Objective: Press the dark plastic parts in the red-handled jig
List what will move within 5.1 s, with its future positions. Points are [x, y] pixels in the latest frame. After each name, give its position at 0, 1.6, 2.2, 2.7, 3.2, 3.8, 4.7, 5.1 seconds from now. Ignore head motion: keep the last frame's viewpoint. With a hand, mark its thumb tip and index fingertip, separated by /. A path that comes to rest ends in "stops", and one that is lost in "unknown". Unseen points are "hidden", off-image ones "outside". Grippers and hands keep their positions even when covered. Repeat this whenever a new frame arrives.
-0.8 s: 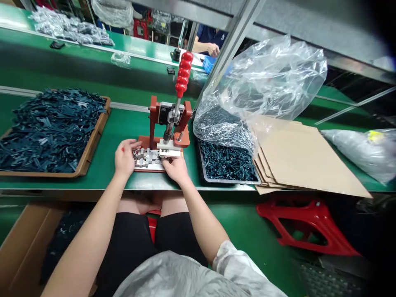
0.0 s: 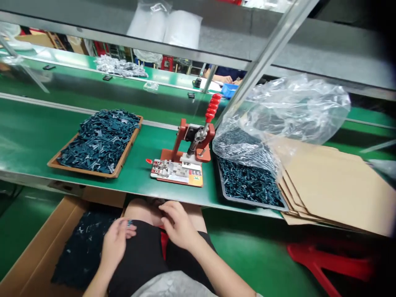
flat dark plastic part: hidden hidden hidden [144, 174] [162, 185] hidden hidden hidden
left hand: [126, 221]/[128, 220] [128, 163]/[117, 168] [115, 163]/[113, 154] [147, 173]/[144, 169] [167, 188]/[161, 180] [174, 175]/[176, 178] [178, 182]/[179, 176] [179, 181]/[179, 177]
right hand: [166, 217]/[160, 207] [224, 206]/[217, 197] [233, 182]/[226, 180] [235, 182]/[230, 184] [242, 179]/[238, 177] [199, 185]/[195, 185] [183, 178]/[180, 172] [184, 179]/[179, 175]

